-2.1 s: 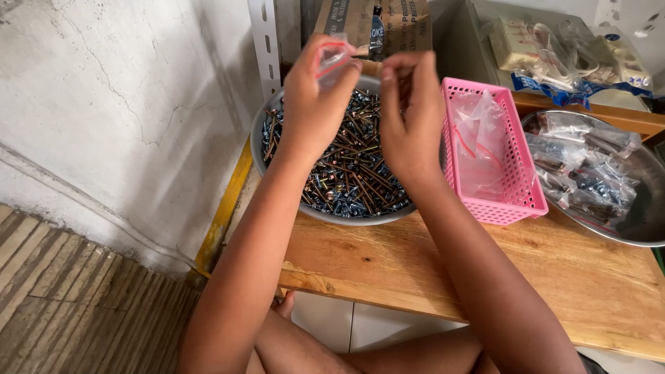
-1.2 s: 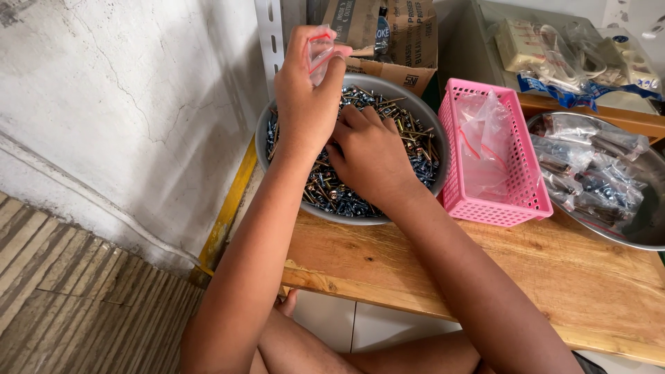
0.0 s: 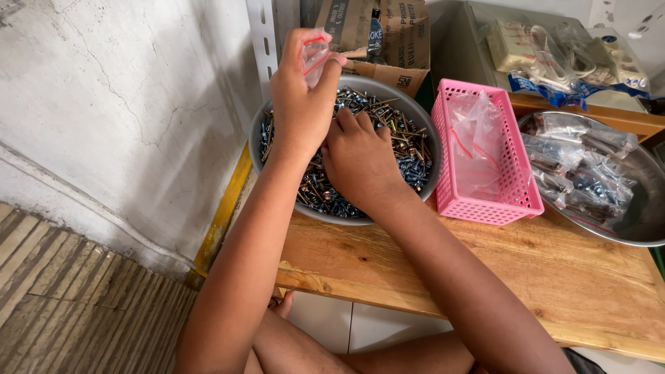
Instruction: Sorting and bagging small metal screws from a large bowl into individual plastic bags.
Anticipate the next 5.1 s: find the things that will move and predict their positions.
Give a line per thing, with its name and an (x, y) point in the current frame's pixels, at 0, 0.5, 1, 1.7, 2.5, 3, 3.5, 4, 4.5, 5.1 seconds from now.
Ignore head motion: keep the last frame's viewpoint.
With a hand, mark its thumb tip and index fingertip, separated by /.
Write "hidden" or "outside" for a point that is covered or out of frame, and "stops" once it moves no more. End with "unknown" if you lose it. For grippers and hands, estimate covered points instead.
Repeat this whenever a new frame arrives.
small clear zip bag with red seal: (315, 58) (309, 52) (315, 53) (357, 79) (292, 50) (305, 55) (361, 88) (323, 59) (288, 52) (288, 53)
left hand: (338, 63)/(327, 41) (331, 62)/(322, 37) (338, 61)/(325, 39) (376, 87)/(378, 75) (314, 53)/(305, 24) (330, 61)/(321, 34) (381, 103)/(380, 87) (344, 65)/(336, 41) (313, 55)/(304, 28) (313, 53)/(304, 29)
right hand: (328, 149)/(334, 130) (333, 151)/(340, 150) (357, 108)/(357, 108) (385, 67)/(381, 62) (326, 149)/(324, 141) (341, 116)/(340, 112) (385, 68)/(382, 71) (354, 113)/(350, 99) (323, 154)/(320, 140) (327, 153)/(326, 146)

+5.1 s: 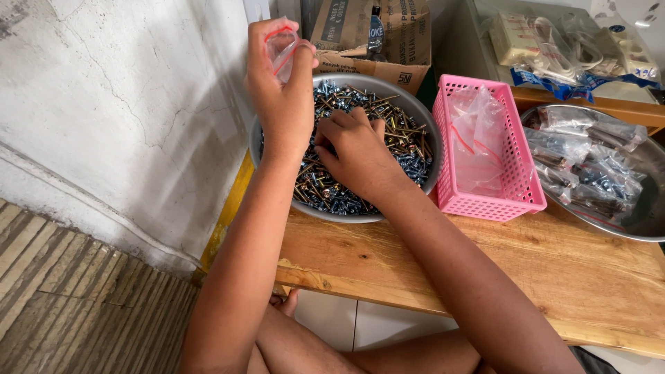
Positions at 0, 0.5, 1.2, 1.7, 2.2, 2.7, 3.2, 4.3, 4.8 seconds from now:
small clear zip bag with red seal: (282, 52) (283, 53) (315, 60) (355, 81) (298, 55) (289, 56) (310, 58) (283, 56) (288, 59)
left hand: (307, 51)/(297, 28) (309, 54)/(299, 30) (334, 69)/(327, 46) (375, 90)/(372, 68) (315, 58)/(310, 38) (312, 54)/(303, 36) (327, 70)/(324, 49) (307, 59)/(297, 38) (308, 62)/(301, 41)
right hand: (325, 152)/(324, 144) (327, 152)/(320, 138) (369, 85)/(384, 61) (375, 65)/(373, 45) (333, 138)/(335, 98) (324, 149)/(326, 146) (369, 80)/(370, 77) (317, 153)/(318, 144) (316, 144)/(311, 131)

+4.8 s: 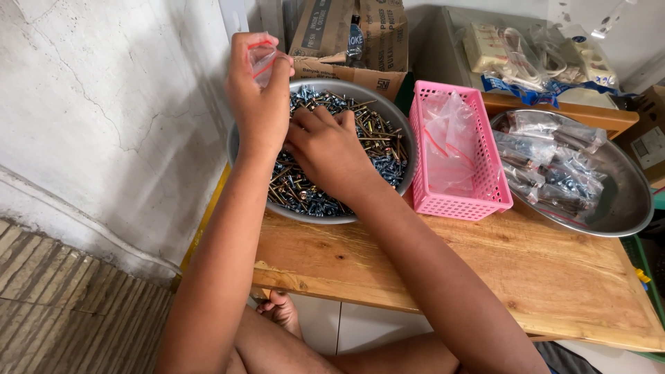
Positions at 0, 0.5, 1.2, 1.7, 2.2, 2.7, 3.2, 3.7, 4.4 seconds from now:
small clear zip bag with red seal: (263, 61) (299, 70) (323, 83) (257, 60) (249, 55) (249, 59) (295, 72) (312, 78) (228, 57)
left hand: (283, 64)/(275, 44) (316, 80)/(312, 57) (338, 91)/(337, 75) (279, 61)/(268, 42) (274, 58)/(261, 37) (271, 58)/(261, 41) (308, 83)/(301, 63) (329, 87)/(322, 67) (252, 54)/(241, 36)
right hand: (295, 145)/(289, 133) (352, 77)/(354, 74) (351, 78)/(343, 59) (296, 158)/(290, 148) (296, 165)/(281, 165) (287, 171)/(284, 168) (330, 93)/(323, 85) (343, 84)/(340, 65) (280, 183)/(279, 175)

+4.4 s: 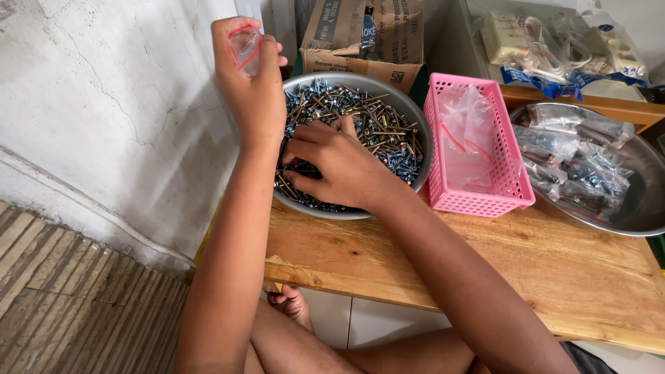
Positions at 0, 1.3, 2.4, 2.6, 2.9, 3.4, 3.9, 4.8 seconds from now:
small clear zip bag with red seal: (245, 48) (322, 69) (267, 50) (268, 50) (278, 54) (346, 88) (325, 71) (267, 48)
left hand: (269, 44)/(259, 26) (332, 82)/(332, 59) (291, 53)/(282, 33) (292, 52)/(281, 35) (301, 60)/(292, 37) (361, 107)/(364, 87) (347, 76)/(341, 62) (290, 52)/(281, 32)
right hand: (295, 175)/(294, 167) (380, 77)/(395, 66) (303, 157)/(298, 152) (301, 159)/(302, 155) (324, 115)/(319, 108) (384, 68)/(382, 64) (373, 85)/(366, 63) (299, 162)/(294, 155)

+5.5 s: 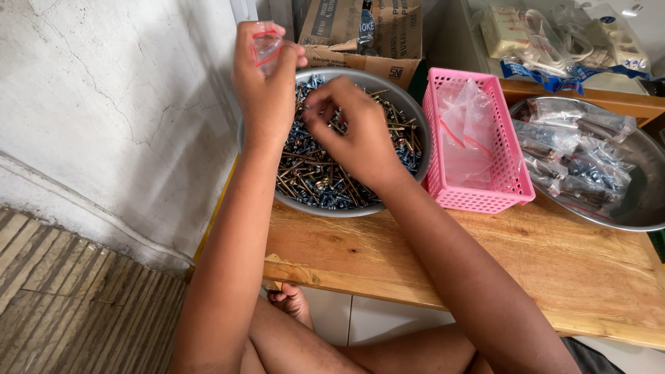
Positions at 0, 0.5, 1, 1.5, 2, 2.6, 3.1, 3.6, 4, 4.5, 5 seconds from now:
small clear zip bag with red seal: (267, 50) (352, 84) (322, 64) (291, 53) (300, 56) (349, 82) (303, 56) (294, 56) (293, 59) (294, 59) (299, 60)
left hand: (290, 53)/(283, 34) (368, 97)/(366, 74) (342, 74)/(343, 55) (317, 54)/(309, 39) (325, 62)/(319, 46) (376, 98)/(371, 79) (329, 59)/(326, 42) (320, 56)/(315, 40) (320, 57)/(314, 41) (321, 60)/(315, 42) (325, 63)/(323, 47)
right hand: (310, 117)/(310, 106) (373, 66)/(379, 66) (358, 77)/(357, 61) (335, 170)/(320, 162) (340, 142)/(337, 131) (395, 74)/(398, 60) (354, 111)/(354, 111) (339, 140)/(346, 136) (330, 189)/(329, 181) (330, 183)/(331, 187) (346, 106)/(348, 100)

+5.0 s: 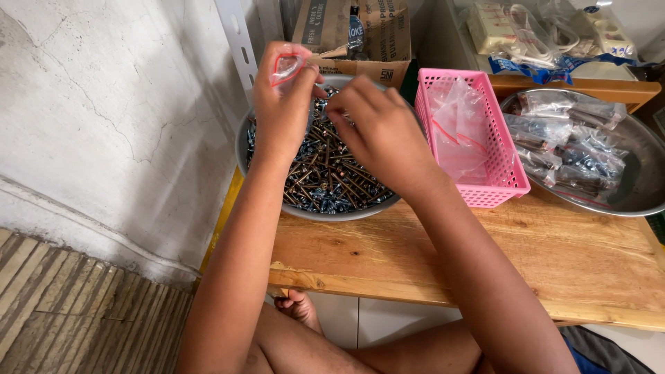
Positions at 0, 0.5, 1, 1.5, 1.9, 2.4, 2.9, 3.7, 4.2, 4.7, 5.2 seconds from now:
small clear zip bag with red seal: (287, 71) (340, 95) (288, 70) (286, 72) (286, 74) (325, 83) (340, 103) (310, 86) (311, 84) (314, 83) (321, 84)
small blue metal screw: hidden hidden hidden hidden hidden (360, 79) (346, 96) hidden hidden hidden hidden
left hand: (312, 72)/(310, 56) (371, 108)/(373, 81) (321, 69)/(309, 55) (320, 62)/(312, 56) (319, 64)/(307, 59) (355, 92)/(346, 81) (372, 116)/(375, 80) (345, 81)/(339, 72) (348, 80)/(338, 71) (350, 80)/(344, 71) (356, 84)/(349, 76)
right hand: (335, 113)/(337, 107) (365, 80)/(366, 75) (341, 135)/(331, 131) (327, 191)/(326, 186) (342, 167)/(336, 157) (374, 88)/(371, 78) (361, 100)/(349, 92) (390, 144)/(408, 152) (389, 155)/(403, 151) (405, 151)/(402, 156) (399, 103)/(404, 98)

